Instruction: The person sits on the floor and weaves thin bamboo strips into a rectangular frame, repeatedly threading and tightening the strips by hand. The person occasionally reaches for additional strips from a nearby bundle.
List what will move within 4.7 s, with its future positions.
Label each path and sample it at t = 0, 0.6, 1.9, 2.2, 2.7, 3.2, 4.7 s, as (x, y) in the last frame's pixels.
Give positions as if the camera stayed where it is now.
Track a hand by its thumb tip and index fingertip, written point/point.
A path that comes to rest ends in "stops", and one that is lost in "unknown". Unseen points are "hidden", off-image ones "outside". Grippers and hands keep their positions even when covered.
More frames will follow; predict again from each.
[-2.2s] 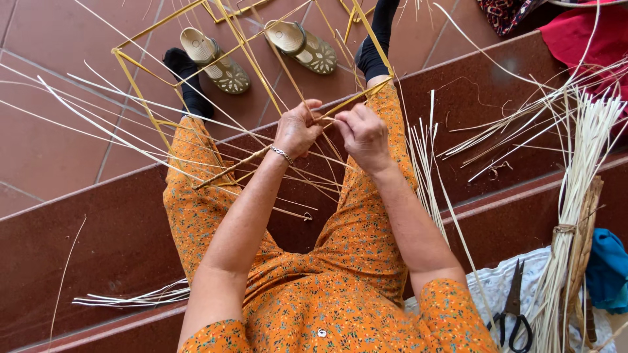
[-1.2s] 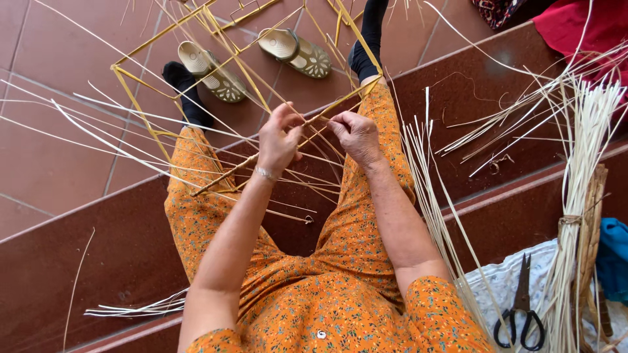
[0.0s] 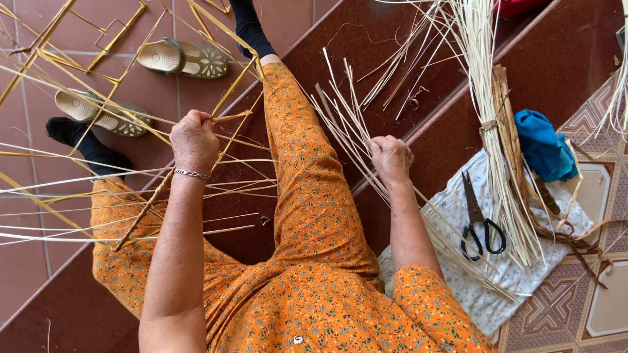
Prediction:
yellow rectangular frame with woven strips: (123, 110) (121, 112) (110, 124) (111, 122) (109, 124) (116, 123) (118, 128)
thin pale bamboo strip: (404, 181) (397, 177) (372, 158) (143, 124) (156, 81) (148, 86) (163, 94)
left hand: (210, 118)/(209, 120) (208, 116)/(210, 107) (213, 115)/(210, 115) (200, 105)/(203, 110) (188, 102)/(195, 105) (188, 108)/(190, 108) (207, 122)/(206, 118)
right hand: (370, 143)/(371, 146) (364, 138)/(366, 134) (209, 119)/(209, 110) (217, 139)/(212, 130) (213, 131)/(215, 128) (228, 129)/(231, 128) (216, 134)/(218, 128)

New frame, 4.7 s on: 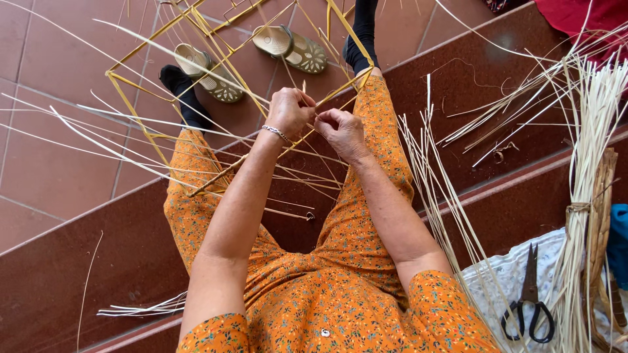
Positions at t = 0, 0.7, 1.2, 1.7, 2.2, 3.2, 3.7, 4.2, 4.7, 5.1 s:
yellow rectangular frame with woven strips: (239, 86) (243, 78) (240, 76) (241, 73) (238, 75) (237, 82) (230, 87) (238, 86) (242, 81) (242, 83)
thin pale bamboo strip: (287, 71) (285, 57) (291, 62) (302, 57) (302, 60) (311, 56) (282, 73) (275, 74) (278, 82) (279, 85)
left hand: (312, 109)/(312, 105) (309, 102)/(311, 97) (318, 112)/(314, 95) (322, 107)/(316, 95) (324, 109)/(323, 107) (322, 114)/(325, 114) (317, 129)/(320, 138) (294, 117)/(294, 112) (321, 122)/(327, 124) (322, 122)/(329, 124)
right hand: (315, 123)/(318, 118) (315, 119)/(318, 120) (326, 109)/(322, 99) (318, 78)/(325, 77) (331, 114)/(334, 107) (362, 85)/(374, 59) (357, 121)/(374, 92) (331, 133)/(332, 134) (359, 143)/(359, 139) (433, 202)/(434, 204)

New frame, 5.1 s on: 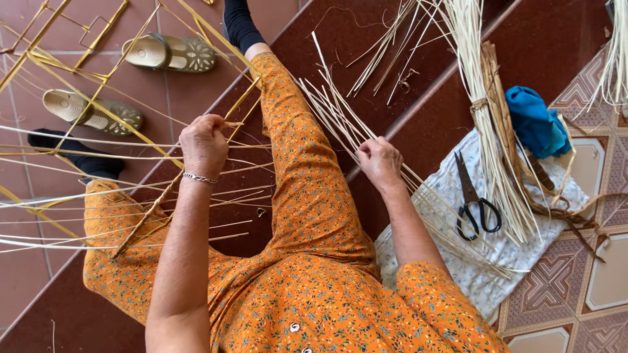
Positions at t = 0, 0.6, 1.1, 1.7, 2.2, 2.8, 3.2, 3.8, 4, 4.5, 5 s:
yellow rectangular frame with woven strips: (103, 123) (99, 116) (104, 121) (101, 124) (103, 125) (107, 125) (108, 124) (97, 125) (96, 120) (102, 125) (135, 97)
thin pale bamboo strip: (392, 169) (375, 158) (315, 154) (172, 71) (160, 63) (151, 74) (156, 72) (168, 91) (147, 86) (145, 83) hidden
left hand: (215, 125)/(223, 124) (216, 123)/(220, 121) (227, 128)/(223, 120) (200, 111)/(206, 116) (201, 111)/(203, 114) (211, 117)/(210, 115) (219, 122)/(209, 122) (218, 123)/(210, 119) (218, 123)/(211, 119) (219, 126)/(216, 121) (222, 126)/(218, 123)
right hand: (361, 150)/(364, 151) (332, 133)/(330, 129) (260, 139)/(258, 132) (229, 137)/(227, 116) (256, 138)/(250, 140) (231, 127)/(232, 128) (222, 110)/(227, 120) (243, 137)/(243, 136) (252, 141)/(253, 142) (223, 139)/(224, 134) (229, 139)/(229, 136)

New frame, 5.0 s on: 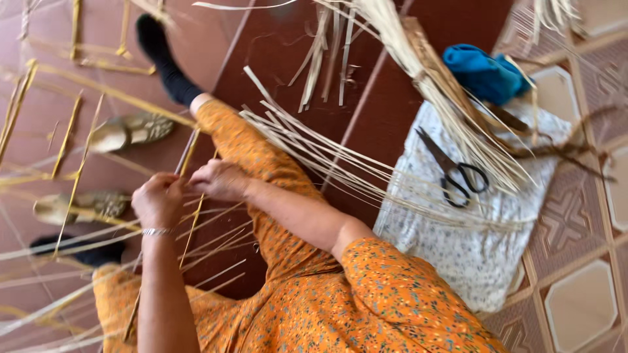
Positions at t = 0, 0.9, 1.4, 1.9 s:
yellow rectangular frame with woven strips: (88, 186) (82, 183) (87, 166) (70, 179)
flat tan binding strip: (532, 98) (532, 98) (526, 73) (511, 73)
left hand: (181, 179)/(176, 178) (154, 182)/(157, 176) (152, 172)/(153, 173) (150, 172)/(148, 170)
right hand: (192, 189)/(193, 186) (435, 103)/(436, 100) (504, 97)/(508, 86) (429, 102)/(432, 101)

